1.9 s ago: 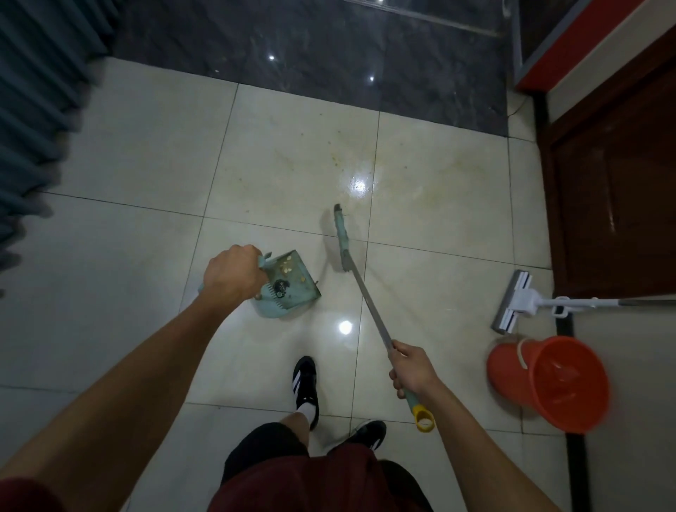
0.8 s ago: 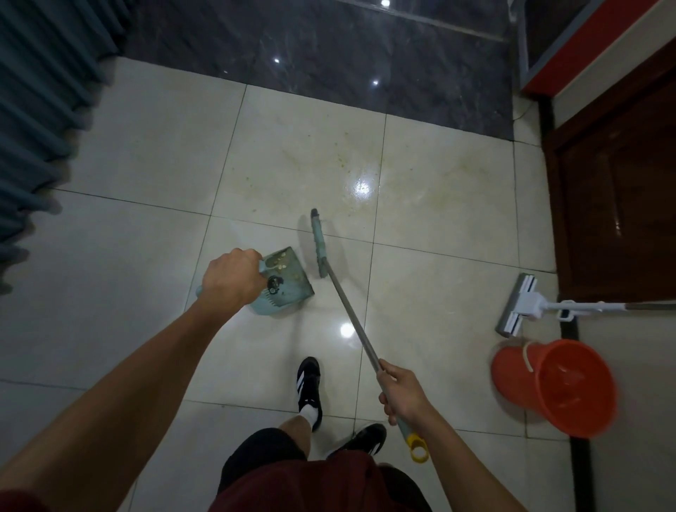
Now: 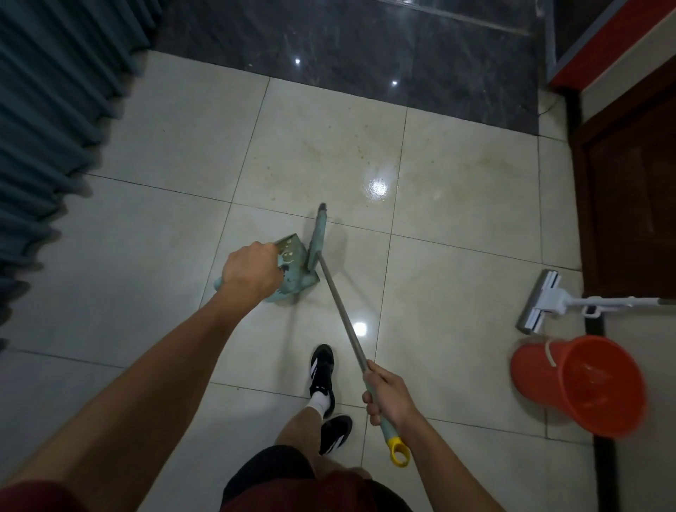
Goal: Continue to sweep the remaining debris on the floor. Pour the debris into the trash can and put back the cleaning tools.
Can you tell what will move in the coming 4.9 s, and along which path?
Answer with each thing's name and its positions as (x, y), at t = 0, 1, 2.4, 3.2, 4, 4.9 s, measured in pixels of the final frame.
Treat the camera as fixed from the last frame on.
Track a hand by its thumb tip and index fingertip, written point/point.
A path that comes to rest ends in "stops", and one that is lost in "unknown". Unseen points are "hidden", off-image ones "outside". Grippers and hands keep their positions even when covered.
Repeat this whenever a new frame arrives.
green long-handled dustpan: (292, 269) (258, 264) outside outside outside outside
green broom with yellow tip: (343, 315) (349, 307) outside outside outside outside
left hand: (273, 269)/(269, 262) (220, 254)/(217, 258) outside outside outside outside
right hand: (368, 374)/(366, 359) (358, 374)/(364, 361) outside outside outside outside

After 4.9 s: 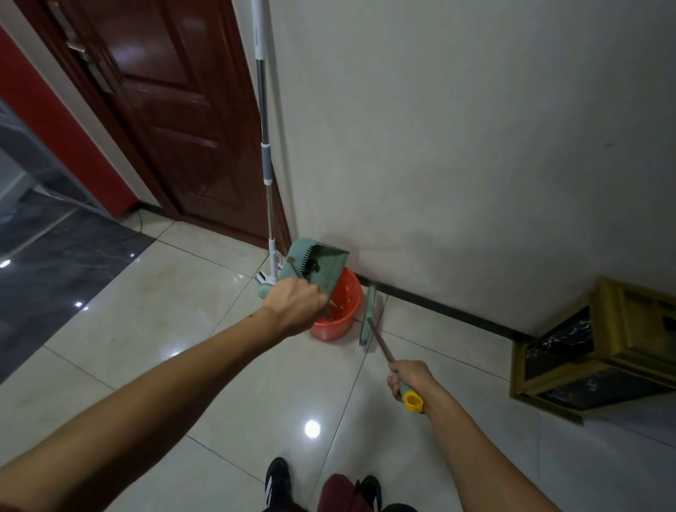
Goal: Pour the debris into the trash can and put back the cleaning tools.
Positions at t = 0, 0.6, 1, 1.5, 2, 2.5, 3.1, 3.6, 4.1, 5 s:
green long-handled dustpan: (315, 266) (413, 293) (433, 305) (419, 267) (415, 257) (424, 265) (432, 273) (437, 270) (443, 281) (399, 350)
green broom with yellow tip: (382, 344) (454, 346) (476, 354) (454, 299) (436, 276) (436, 279) (442, 280) (438, 288) (435, 275) (430, 281)
left hand: (311, 300)/(309, 303) (384, 292)/(384, 283) (408, 304)/(411, 302) (405, 276)/(408, 275) (408, 284)/(416, 273) (420, 302)/(427, 282) (426, 313)/(442, 303) (437, 300)/(444, 293) (435, 280)/(434, 277) (390, 311)/(385, 305)
right hand: (393, 373)/(389, 374) (467, 377)/(462, 374) (488, 380)/(481, 381) (464, 313)/(458, 317) (443, 280)/(437, 284) (435, 285)/(430, 287) (441, 284)/(435, 292) (473, 302)/(471, 303) (482, 293)/(480, 296) (435, 347)/(430, 343)

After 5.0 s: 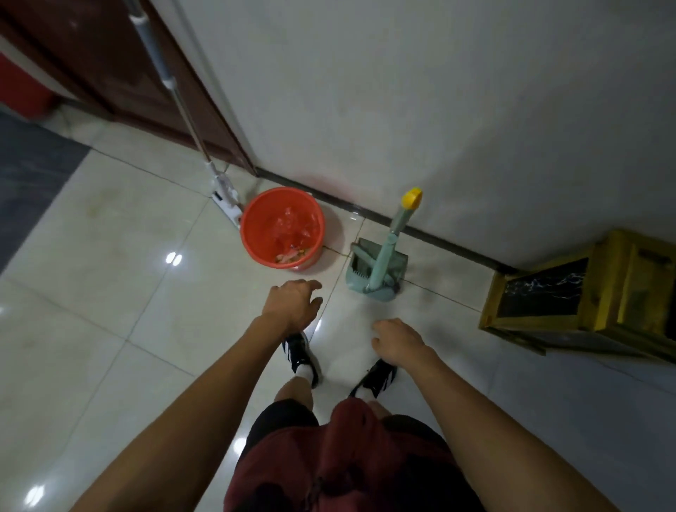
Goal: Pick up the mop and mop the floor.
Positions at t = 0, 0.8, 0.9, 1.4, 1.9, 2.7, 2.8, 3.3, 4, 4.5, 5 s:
white sponge mop with steel pole: (154, 53) (154, 53) (154, 53) (154, 53) (154, 53) (106, 62) (94, 76) (43, 166) (95, 331) (174, 355) (186, 360)
left hand: (320, 297)/(319, 283) (67, 281)/(73, 269) (58, 266)/(64, 255) (63, 141)/(74, 141) (117, 37)/(128, 32) (83, 51)/(101, 53) (75, 71)/(85, 69) (21, 190)/(31, 179) (68, 344)/(71, 341) (170, 371)/(173, 374) (184, 381)/(186, 383)
right hand: (375, 337)/(373, 326) (149, 261)/(161, 256) (139, 239)/(145, 237) (129, 112)/(142, 115) outside outside outside/(8, 8) outside (19, 411)/outside (111, 446)/(133, 422) (148, 451)/(149, 449)

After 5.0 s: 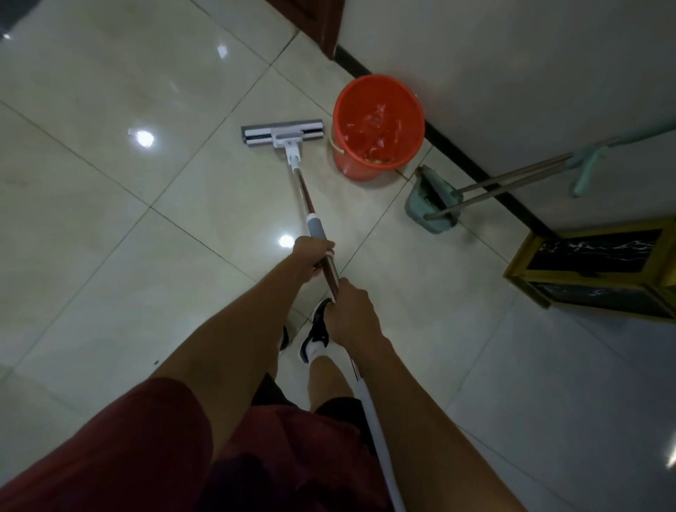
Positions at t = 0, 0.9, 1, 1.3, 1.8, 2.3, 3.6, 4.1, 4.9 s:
white sponge mop with steel pole: (317, 230) (192, 272) (158, 284) (67, 337) (12, 344) outside outside outside outside
left hand: (334, 247)/(330, 251) (215, 278)/(216, 281) (181, 289)/(183, 292) (83, 336)/(91, 337) (15, 339)/(26, 340) outside outside outside outside
right hand: (333, 302)/(334, 300) (243, 334)/(237, 325) (206, 347)/(201, 334) (90, 396)/(92, 380) outside outside outside outside outside

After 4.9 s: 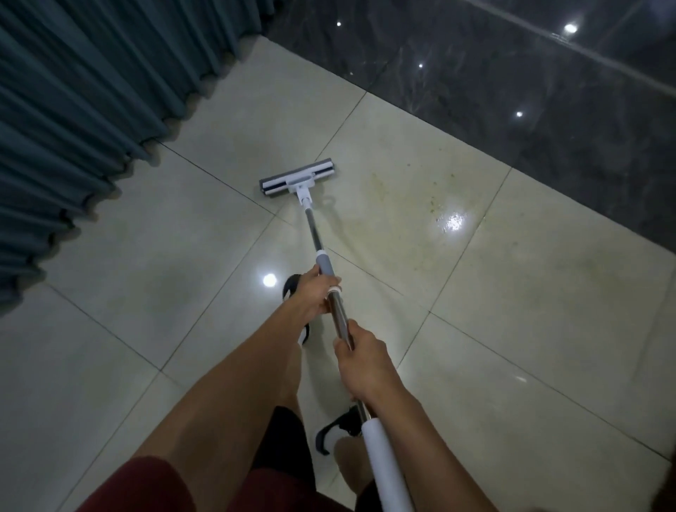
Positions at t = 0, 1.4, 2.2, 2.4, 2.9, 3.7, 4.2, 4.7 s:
white sponge mop with steel pole: (325, 267) (298, 394) (347, 487) (342, 417) (346, 273) (390, 110) (377, 45) (359, 106)
left hand: (340, 284)/(336, 279) (314, 404)/(309, 389) (353, 496)/(346, 457) (347, 430)/(343, 395) (356, 293)/(353, 277) (395, 135)/(391, 137) (383, 71)/(380, 75) (364, 134)/(361, 135)
right hand: (340, 335)/(337, 339) (284, 507)/(294, 475) outside outside/(336, 485) (326, 337)/(339, 317) (382, 137)/(387, 134) (366, 61)/(367, 59) (333, 125)/(346, 122)

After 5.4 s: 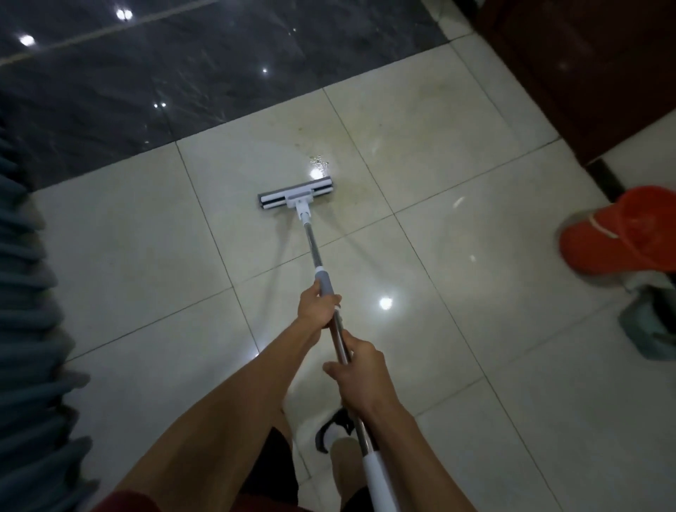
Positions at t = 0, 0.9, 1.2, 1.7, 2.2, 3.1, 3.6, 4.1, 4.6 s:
white sponge mop with steel pole: (324, 283) (305, 506) outside outside (324, 365) (341, 111) (314, 20) (305, 28) (313, 131)
left hand: (339, 298)/(330, 289) (323, 506)/(311, 461) outside outside (336, 379)/(332, 360) (352, 134)/(349, 133) (324, 41)/(322, 40) (315, 46)/(309, 46) (326, 153)/(322, 151)
right hand: (327, 362)/(333, 325) outside outside outside (313, 453)/(317, 430) (343, 139)/(342, 136) (311, 43)/(316, 38) (301, 64)/(309, 48) (315, 172)/(320, 161)

